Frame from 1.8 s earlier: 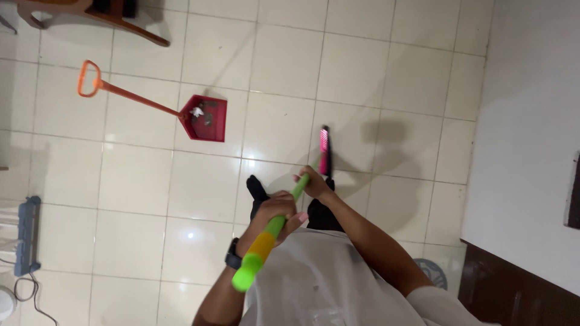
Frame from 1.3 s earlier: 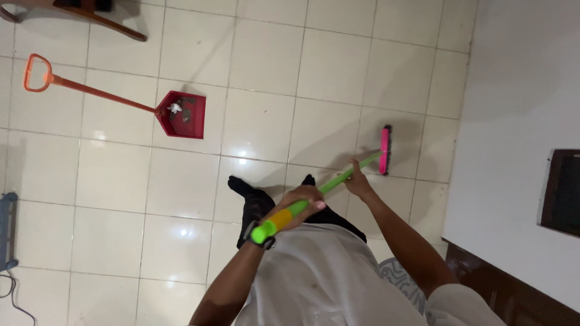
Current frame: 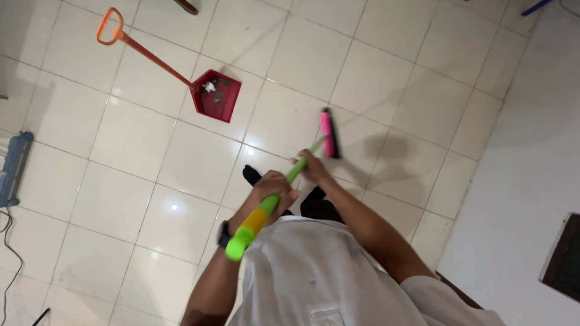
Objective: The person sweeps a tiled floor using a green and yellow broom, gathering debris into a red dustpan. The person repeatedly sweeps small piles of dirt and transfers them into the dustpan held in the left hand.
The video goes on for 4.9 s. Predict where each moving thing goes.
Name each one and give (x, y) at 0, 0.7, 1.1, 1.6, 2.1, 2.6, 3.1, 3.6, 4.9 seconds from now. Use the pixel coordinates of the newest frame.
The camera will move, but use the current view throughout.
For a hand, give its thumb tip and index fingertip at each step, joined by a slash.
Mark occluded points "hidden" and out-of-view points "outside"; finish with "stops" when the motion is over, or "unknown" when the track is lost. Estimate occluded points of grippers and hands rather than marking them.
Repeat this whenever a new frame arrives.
green and yellow broom with pink head: (295, 170) (301, 179) (264, 167) (306, 173) (240, 164) (296, 186) (263, 169) (314, 206) (287, 186)
left hand: (299, 196)/(284, 203) (292, 207)/(282, 214) (256, 217)/(239, 221) (295, 196)/(283, 201) (247, 218)/(219, 226) (283, 203)/(266, 207) (270, 218)/(246, 217) (306, 218)/(294, 215) (292, 199)/(274, 200)
right hand: (290, 161)/(299, 157) (302, 163)/(310, 154) (263, 152)/(270, 154) (307, 161)/(309, 152) (237, 154)/(244, 150) (299, 181)/(303, 171) (256, 161)/(261, 158) (314, 208)/(319, 198) (284, 181)/(289, 181)

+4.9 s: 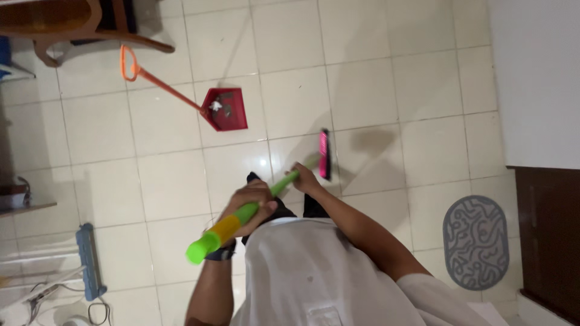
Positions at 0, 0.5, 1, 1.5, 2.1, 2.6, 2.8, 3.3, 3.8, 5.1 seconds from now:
green and yellow broom with pink head: (282, 184) (287, 177) (245, 162) (295, 169) (298, 174) (277, 189) (277, 190) (245, 172) (200, 182) (244, 200)
red dustpan with long orange handle: (220, 110) (220, 110) (220, 110) (220, 110) (217, 111) (226, 124) (220, 135) stops
left hand: (276, 204)/(258, 213) (261, 191)/(250, 193) (220, 180)/(204, 180) (157, 75)/(137, 57) (155, 73)/(162, 73) (163, 93)/(167, 91) (181, 115)/(174, 98) (221, 176)/(208, 185) (153, 206)/(140, 223) (207, 215)/(209, 214)
right hand: (286, 175)/(291, 173) (297, 168)/(307, 164) (249, 156)/(258, 157) (297, 153)/(304, 154) (304, 163)/(309, 167) (287, 177)/(294, 181) (288, 177)/(294, 181) (254, 168)/(263, 170) (216, 180)/(221, 175) (261, 203)/(264, 192)

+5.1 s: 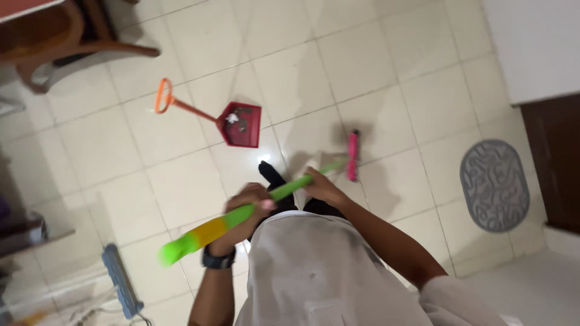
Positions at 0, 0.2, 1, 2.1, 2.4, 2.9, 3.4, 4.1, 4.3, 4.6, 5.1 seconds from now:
green and yellow broom with pink head: (292, 187) (338, 197) (341, 203) (366, 212) (372, 214) (364, 215) (369, 236) (339, 244) (345, 246) (299, 234) (304, 236)
left hand: (270, 208)/(272, 207) (326, 209)/(324, 209) (340, 220)/(330, 223) (369, 240)/(363, 241) (387, 238)/(379, 240) (373, 245)/(364, 245) (384, 261)/(370, 261) (328, 271)/(323, 280) (337, 259)/(336, 267) (303, 263)/(297, 269) (285, 254)/(285, 260)
right hand: (302, 186)/(303, 175) (341, 198)/(347, 185) (340, 202)/(343, 194) (360, 209)/(369, 198) (357, 201)/(363, 195) (351, 204)/(357, 203) (362, 216)/(363, 218) (339, 231)/(345, 226) (348, 240)/(353, 237) (299, 218)/(304, 217) (321, 223)/(324, 214)

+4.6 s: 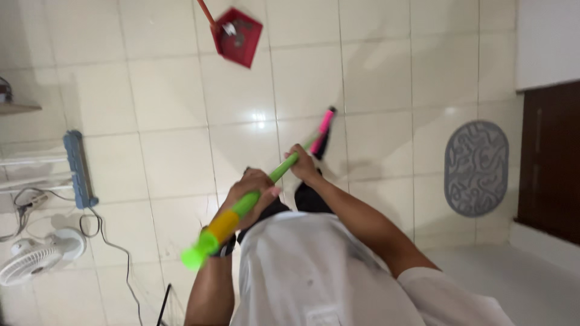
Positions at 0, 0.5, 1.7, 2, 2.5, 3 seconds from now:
green and yellow broom with pink head: (283, 168) (288, 171) (349, 220) (358, 222) (306, 173) (375, 219)
left hand: (280, 192)/(273, 197) (263, 180)/(262, 186) (339, 226)/(341, 227) (363, 224)/(360, 224) (311, 207)/(289, 215) (374, 219)/(369, 223)
right hand: (285, 155)/(291, 156) (307, 165)/(313, 157) (352, 220)/(356, 216) (355, 221)/(359, 215) (300, 162)/(306, 159) (372, 222)/(378, 216)

